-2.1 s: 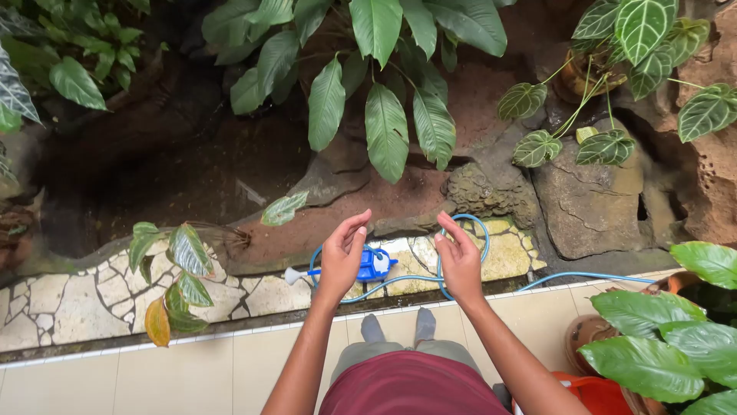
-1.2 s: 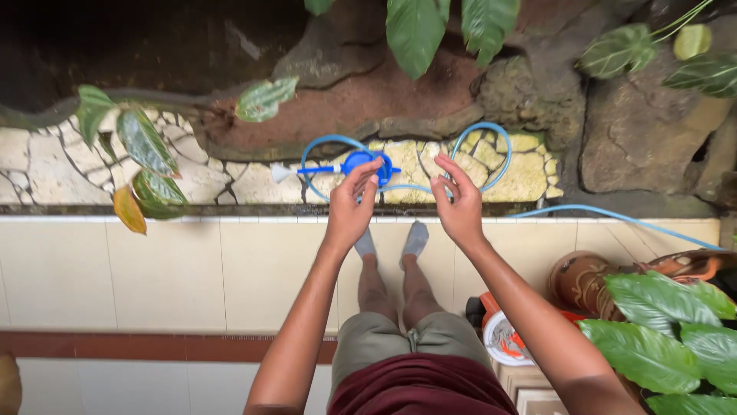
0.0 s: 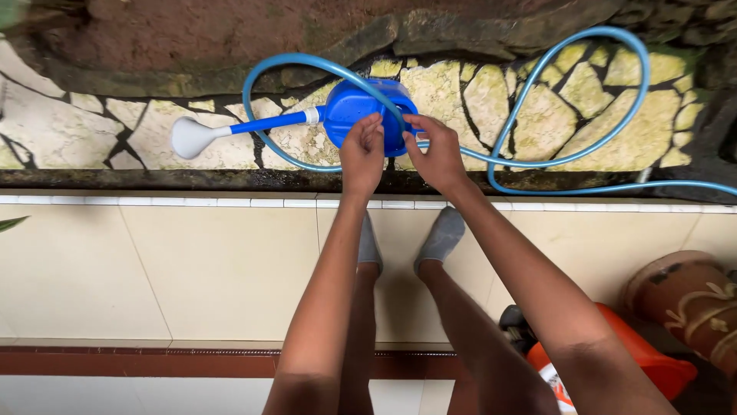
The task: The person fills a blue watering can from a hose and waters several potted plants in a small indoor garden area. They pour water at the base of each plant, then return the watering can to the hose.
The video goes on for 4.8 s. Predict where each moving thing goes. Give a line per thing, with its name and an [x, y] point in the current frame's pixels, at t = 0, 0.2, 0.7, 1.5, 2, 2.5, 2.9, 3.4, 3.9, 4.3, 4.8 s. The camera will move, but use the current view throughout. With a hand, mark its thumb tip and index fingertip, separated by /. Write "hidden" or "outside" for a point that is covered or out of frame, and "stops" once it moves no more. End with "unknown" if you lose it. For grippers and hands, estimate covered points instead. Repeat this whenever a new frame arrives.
blue watering can: [351, 113] [351, 113] [351, 113] [351, 113] [351, 113] [351, 113] [366, 128] [368, 125] [365, 126] [365, 143] [371, 168]
left hand: [379, 128]/[378, 113] [379, 121]/[376, 110] [389, 103]/[378, 106] [397, 95]/[384, 93] [408, 91]/[400, 85] [398, 112]/[396, 102] [362, 137]/[347, 148] [347, 124]/[357, 125] [343, 127]/[351, 140] [343, 144]/[347, 156] [334, 181]/[344, 209]
right hand: [406, 133]/[404, 117] [396, 128]/[395, 113] [392, 115]/[393, 106] [396, 109]/[393, 98] [422, 95]/[420, 94] [430, 109]/[416, 100] [427, 149]/[421, 130] [418, 150]/[423, 141] [417, 153]/[426, 153] [424, 168]/[433, 170] [474, 219]/[493, 220]

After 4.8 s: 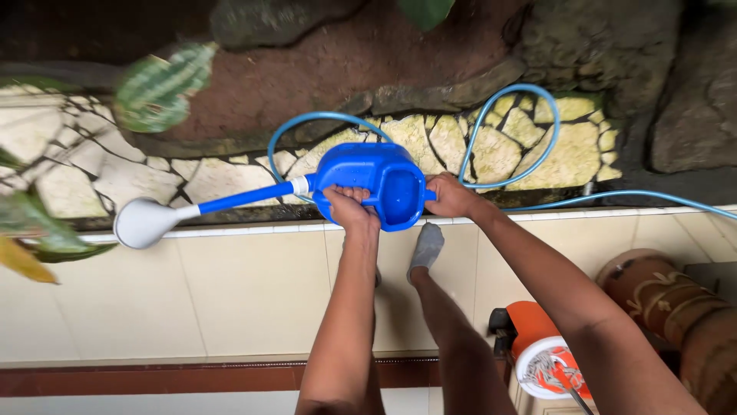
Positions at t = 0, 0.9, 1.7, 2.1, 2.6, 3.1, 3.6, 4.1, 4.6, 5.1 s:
blue watering can: [359, 181] [395, 397] outside outside outside outside outside hidden hidden hidden
left hand: [335, 183]/[341, 198] [317, 292]/[331, 319] [325, 256]/[333, 292] [606, 177]/[545, 221] outside outside outside outside unknown
right hand: [423, 204]/[434, 204] outside outside outside outside outside outside outside outside unknown

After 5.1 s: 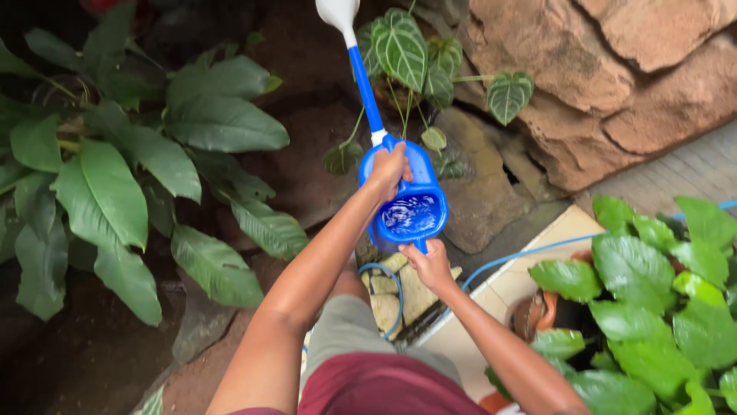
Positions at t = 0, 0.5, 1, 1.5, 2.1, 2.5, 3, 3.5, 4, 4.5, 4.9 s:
blue watering can: [401, 190] [382, 126] [343, 40] [316, 13] [287, 2] outside outside outside [263, 14] [268, 6] [270, 5]
left hand: [403, 143]/[405, 156] [382, 91]/[383, 102] [342, 14]/[341, 22] outside/[315, 5] outside outside outside outside [254, 0]/[262, 8] outside/[269, 3] outside/[272, 2]
right hand: [402, 247]/[416, 267] [387, 176]/[404, 189] [346, 85]/[359, 94] [325, 49]/[334, 53] [306, 34]/[314, 29] [278, 19]/[285, 17] [270, 12]/[278, 7] [274, 20]/[276, 15] [278, 33]/[282, 31] [281, 22]/[287, 18] [281, 17]/[288, 14]

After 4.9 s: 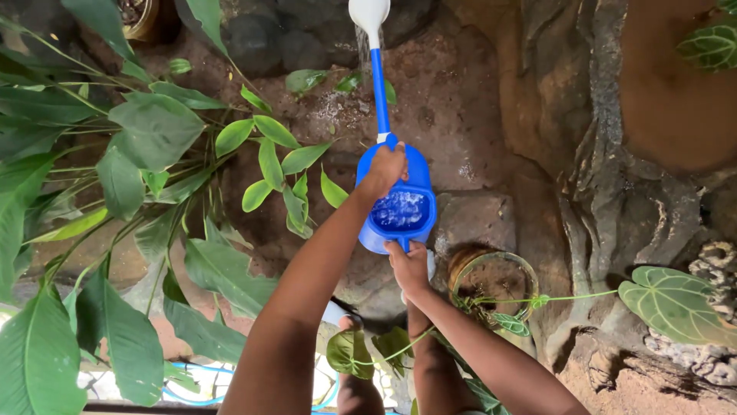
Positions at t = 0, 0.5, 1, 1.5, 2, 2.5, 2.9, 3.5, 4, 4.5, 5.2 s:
blue watering can: [395, 190] [398, 183] [394, 180] [394, 181] [397, 183] [392, 182] [381, 185] [349, 190] [311, 202] [293, 212] [290, 218]
left hand: [403, 144]/[408, 161] [405, 138]/[410, 163] [403, 137]/[406, 155] [400, 137]/[405, 155] [402, 139]/[408, 158] [404, 139]/[408, 159] [391, 143]/[397, 161] [355, 146]/[364, 162] [317, 155]/[327, 168] [297, 167]/[306, 181] [296, 173]/[304, 185]
right hand: [387, 243]/[394, 261] [387, 235]/[393, 253] [387, 232]/[389, 246] [386, 232]/[391, 247] [389, 233]/[394, 248] [382, 230]/[384, 244] [371, 233]/[374, 249] [344, 240]/[348, 257] [306, 253]/[309, 267] [290, 260]/[292, 273] [283, 270]/[284, 282]

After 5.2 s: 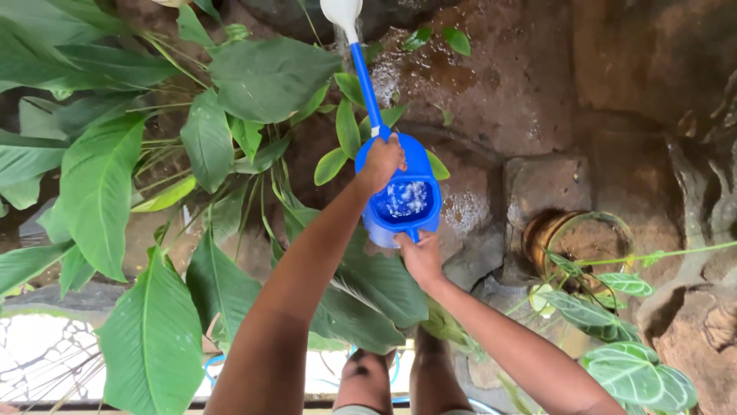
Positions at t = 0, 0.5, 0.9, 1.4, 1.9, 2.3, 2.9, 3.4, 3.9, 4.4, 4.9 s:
blue watering can: [397, 182] [385, 184] [386, 182] [399, 163] [424, 141] [420, 122] [423, 128] [423, 120] [445, 109] [452, 115] [451, 128]
left hand: [396, 134]/[402, 148] [385, 133]/[391, 147] [385, 129]/[392, 146] [394, 118]/[401, 131] [414, 89]/[426, 108] [412, 66]/[424, 87] [409, 71]/[427, 100] [401, 65]/[418, 90] [429, 52]/[439, 78] [445, 51]/[442, 80] [440, 65]/[439, 92]
right hand: [397, 237]/[403, 249] [388, 240]/[393, 252] [385, 236]/[393, 249] [404, 217]/[412, 229] [433, 190]/[440, 198] [426, 173]/[432, 182] [432, 178]/[438, 189] [440, 172]/[444, 177] [467, 162]/[478, 171] [471, 166]/[480, 172] [475, 177]/[484, 184]

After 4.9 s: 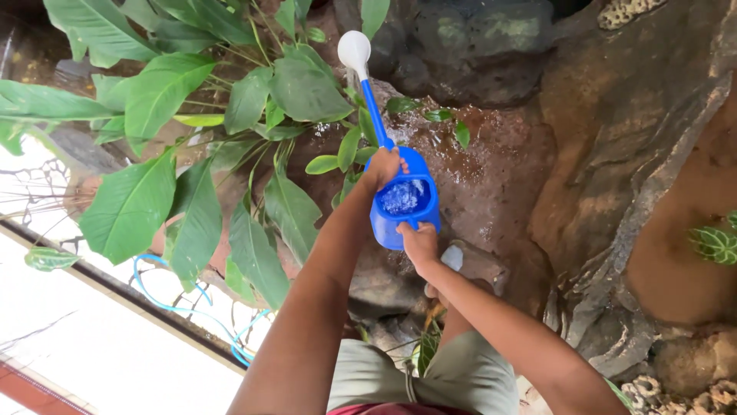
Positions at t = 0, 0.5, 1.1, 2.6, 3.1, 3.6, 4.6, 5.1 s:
blue watering can: [401, 188] [390, 169] [379, 148] [419, 173] [465, 149] [529, 126] [469, 100] [443, 108]
left hand: [409, 148]/[405, 162] [393, 125]/[397, 141] [380, 99]/[378, 113] [416, 141]/[416, 142] [465, 123]/[464, 123] [527, 105]/[526, 106] [461, 76]/[463, 76] [429, 82]/[432, 84]
right hand: [400, 227]/[404, 235] [392, 211]/[396, 215] [383, 190]/[388, 195] [424, 222]/[433, 234] [468, 206]/[479, 219] [536, 189]/[550, 199] [491, 158]/[507, 165] [472, 157]/[487, 162]

